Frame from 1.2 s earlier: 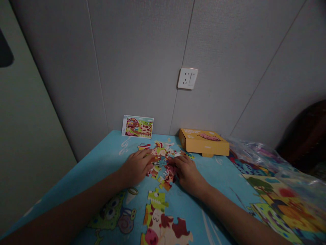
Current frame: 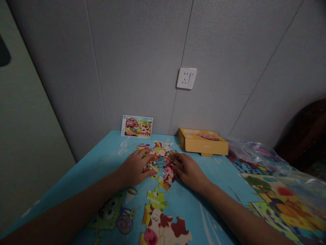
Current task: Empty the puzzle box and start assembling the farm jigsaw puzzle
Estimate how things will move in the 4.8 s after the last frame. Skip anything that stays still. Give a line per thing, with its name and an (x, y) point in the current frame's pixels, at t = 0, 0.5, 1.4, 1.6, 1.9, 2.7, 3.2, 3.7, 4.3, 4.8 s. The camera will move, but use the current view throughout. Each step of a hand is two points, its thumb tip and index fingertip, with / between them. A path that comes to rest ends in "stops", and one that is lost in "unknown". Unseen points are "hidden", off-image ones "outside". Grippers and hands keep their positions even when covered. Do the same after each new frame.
cream and brown cow-spotted puzzle piece: hidden hidden (166, 162) (166, 162) (165, 165) (164, 166) (164, 168) (164, 169) (163, 168) (164, 165)
left hand: (154, 172)/(156, 156) (155, 171)/(159, 153) (154, 176)/(166, 167) (154, 176)/(166, 169) (154, 176)/(164, 171) (156, 176)/(162, 172) (160, 177)/(160, 174) (160, 177)/(161, 175) (160, 177)/(161, 174) (160, 175)/(162, 172)
right hand: (174, 166)/(172, 156) (172, 165)/(168, 155) (169, 171)/(167, 153) (171, 171)/(168, 153) (170, 171)/(167, 153) (168, 174)/(165, 155) (166, 177)/(163, 157) (166, 178)/(163, 158) (166, 177)/(162, 157) (168, 169)/(166, 157)

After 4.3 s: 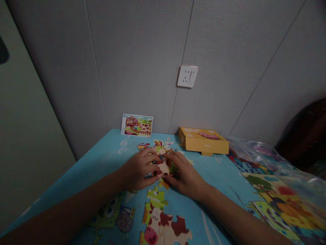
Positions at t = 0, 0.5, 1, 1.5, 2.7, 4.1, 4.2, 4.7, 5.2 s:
cream and brown cow-spotted puzzle piece: (163, 167) (164, 164) (192, 208) (199, 231) (195, 223) (195, 223) (195, 222) (190, 242) outside
left hand: (160, 176)/(161, 173) (160, 174)/(162, 171) (160, 236)/(167, 207) (157, 232)/(169, 206) (158, 238)/(171, 212) (156, 235)/(173, 214) (157, 236)/(174, 214) (160, 240)/(166, 221) (158, 222)/(163, 209)
right hand: (166, 176)/(162, 156) (168, 168)/(166, 156) (190, 205)/(194, 206) (192, 228)/(205, 222) (187, 221)/(204, 213) outside/(190, 206) outside/(193, 210) outside/(176, 236) outside/(165, 212)

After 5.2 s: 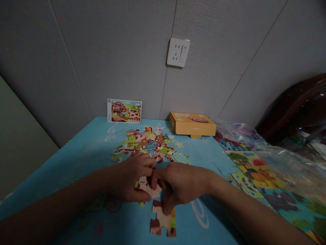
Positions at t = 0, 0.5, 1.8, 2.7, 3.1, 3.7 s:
cream and brown cow-spotted puzzle piece: (164, 219) (161, 216) (162, 212) (163, 213) (157, 213) (159, 211)
left hand: (147, 199)/(152, 188) (147, 198)/(153, 185) (147, 199)/(154, 186) (150, 194)/(156, 184) (150, 207)/(152, 186) (150, 193)/(147, 185)
right hand: (166, 222)/(154, 190) (169, 238)/(171, 200) (161, 200)/(166, 189) (168, 201)/(173, 196) (163, 235)/(152, 207) (165, 233)/(157, 222)

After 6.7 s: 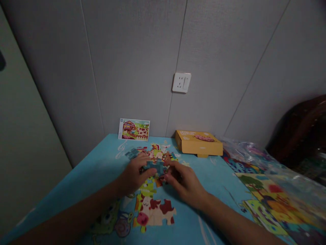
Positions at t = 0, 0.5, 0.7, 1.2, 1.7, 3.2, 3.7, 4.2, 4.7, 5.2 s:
green puzzle piece with cow leg: hidden (161, 177) (162, 177) (161, 177) (161, 185) outside outside outside outside (168, 244)
left hand: (155, 168)/(156, 171) (149, 174)/(167, 167) (150, 175)/(164, 166) (152, 171)/(160, 167) (155, 176)/(154, 180) outside/(163, 204) outside/(166, 203) outside/(164, 203) (149, 235)/(167, 199) (147, 240)/(167, 198)
right hand: (167, 178)/(163, 168) (165, 176)/(166, 166) (167, 173)/(169, 165) (169, 171)/(169, 167) (166, 178)/(169, 191) (149, 228)/(157, 221) (150, 226)/(158, 220) (151, 236)/(158, 224) outside/(152, 232) outside/(177, 228)

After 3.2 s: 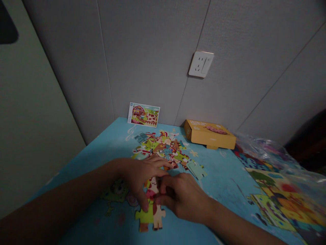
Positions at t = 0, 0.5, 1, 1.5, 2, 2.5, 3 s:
green puzzle piece with cow leg: (151, 216) (150, 218) (149, 217) (150, 218) (174, 218) (167, 217) (161, 206)
left hand: (149, 218)/(171, 185) (147, 219)/(173, 185) (145, 222)/(171, 184) (157, 209)/(175, 182) (154, 212)/(174, 180) (158, 203)/(174, 182) (159, 189)/(170, 184)
right hand: (157, 203)/(164, 198) (158, 201)/(165, 198) (158, 209)/(165, 200) (158, 234)/(159, 206) (185, 236)/(183, 207) (178, 231)/(175, 206) (169, 220)/(170, 195)

